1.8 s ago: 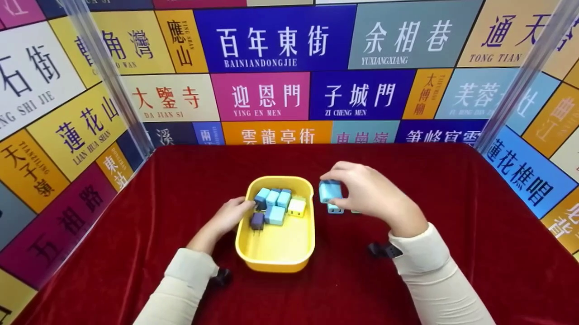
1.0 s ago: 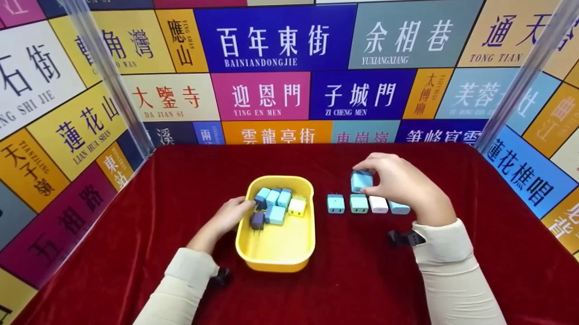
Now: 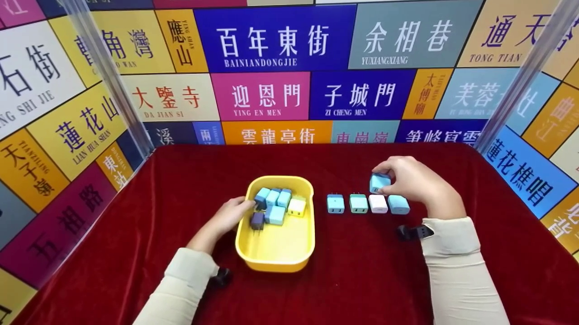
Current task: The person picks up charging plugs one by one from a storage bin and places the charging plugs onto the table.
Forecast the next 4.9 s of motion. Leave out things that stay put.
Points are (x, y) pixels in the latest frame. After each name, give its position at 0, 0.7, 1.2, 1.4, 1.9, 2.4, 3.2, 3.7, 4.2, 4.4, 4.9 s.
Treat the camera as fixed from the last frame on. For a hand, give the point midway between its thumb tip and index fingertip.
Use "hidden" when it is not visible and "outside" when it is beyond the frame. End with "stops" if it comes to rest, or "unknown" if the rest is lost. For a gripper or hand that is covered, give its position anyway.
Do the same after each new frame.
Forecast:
blue charging plug: (380, 184) (383, 188) (392, 189) (396, 191) (411, 192) (421, 198) (419, 205) stops
right hand: (381, 178) (383, 184) (392, 185) (396, 186) (411, 188) (424, 194) (422, 201) (422, 201) (419, 197) (416, 194) (399, 183)

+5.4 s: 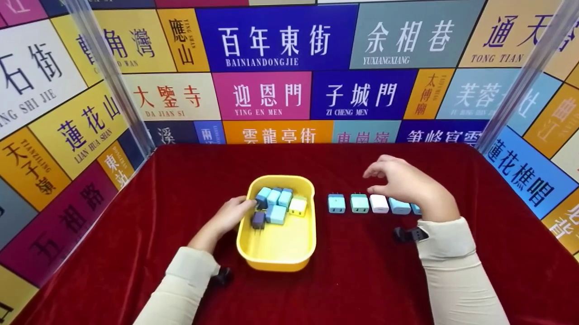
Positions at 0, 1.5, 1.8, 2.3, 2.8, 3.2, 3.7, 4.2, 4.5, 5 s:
right hand: (372, 181) (333, 199) (324, 203) (316, 206) (310, 210) (302, 213) (295, 209) (293, 211) (280, 215) (279, 218)

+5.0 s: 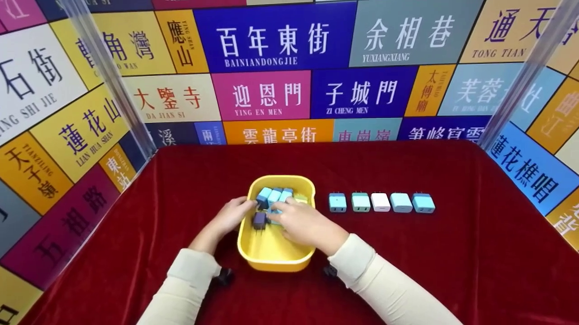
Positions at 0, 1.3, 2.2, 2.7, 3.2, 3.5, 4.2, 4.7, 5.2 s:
light blue charging plug: (275, 214) (284, 228) (282, 238) (277, 241) (284, 228) (299, 210) (332, 216) (345, 214) (343, 219)
right hand: (280, 218) (289, 219) (291, 231) (283, 236) (284, 224) (297, 208) (332, 213) (347, 209) (345, 215)

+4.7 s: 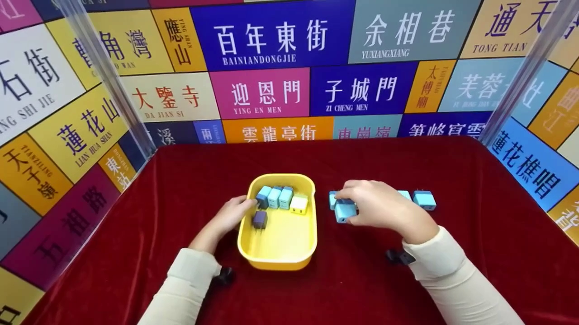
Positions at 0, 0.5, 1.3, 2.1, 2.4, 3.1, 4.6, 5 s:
right hand: (347, 207) (345, 213) (345, 217) (344, 217) (345, 217) (343, 218) (342, 202) (333, 204)

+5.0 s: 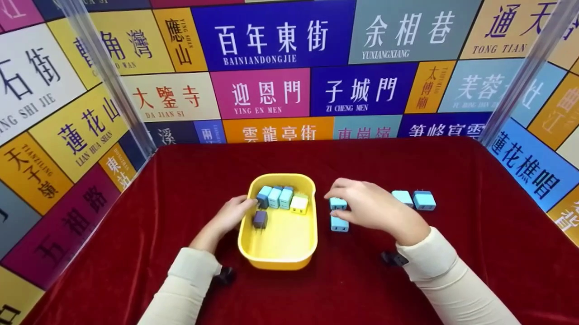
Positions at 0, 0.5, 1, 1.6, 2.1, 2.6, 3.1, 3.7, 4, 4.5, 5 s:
yellow charging plug: (299, 203) (299, 203) (299, 203) (299, 203) hidden hidden hidden (283, 236) (283, 236) (284, 232) (295, 221)
right hand: (334, 204) (312, 214) (301, 215) (301, 195) (299, 192) (301, 196) (301, 214) (292, 224) (292, 228) (288, 225) (296, 217)

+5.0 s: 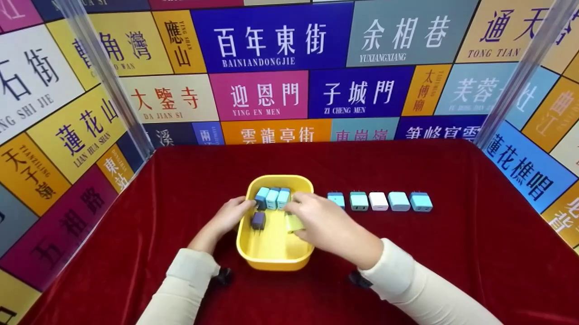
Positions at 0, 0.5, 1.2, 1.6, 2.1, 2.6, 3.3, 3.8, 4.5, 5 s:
yellow charging plug: (293, 222) (324, 212) (345, 202) (349, 201) (348, 207) (344, 215) (343, 218) (347, 217) (360, 219) (361, 223)
right hand: (294, 218) (324, 206) (344, 198) (348, 198) (348, 204) (347, 212) (347, 216) (350, 214) (366, 216) (369, 222)

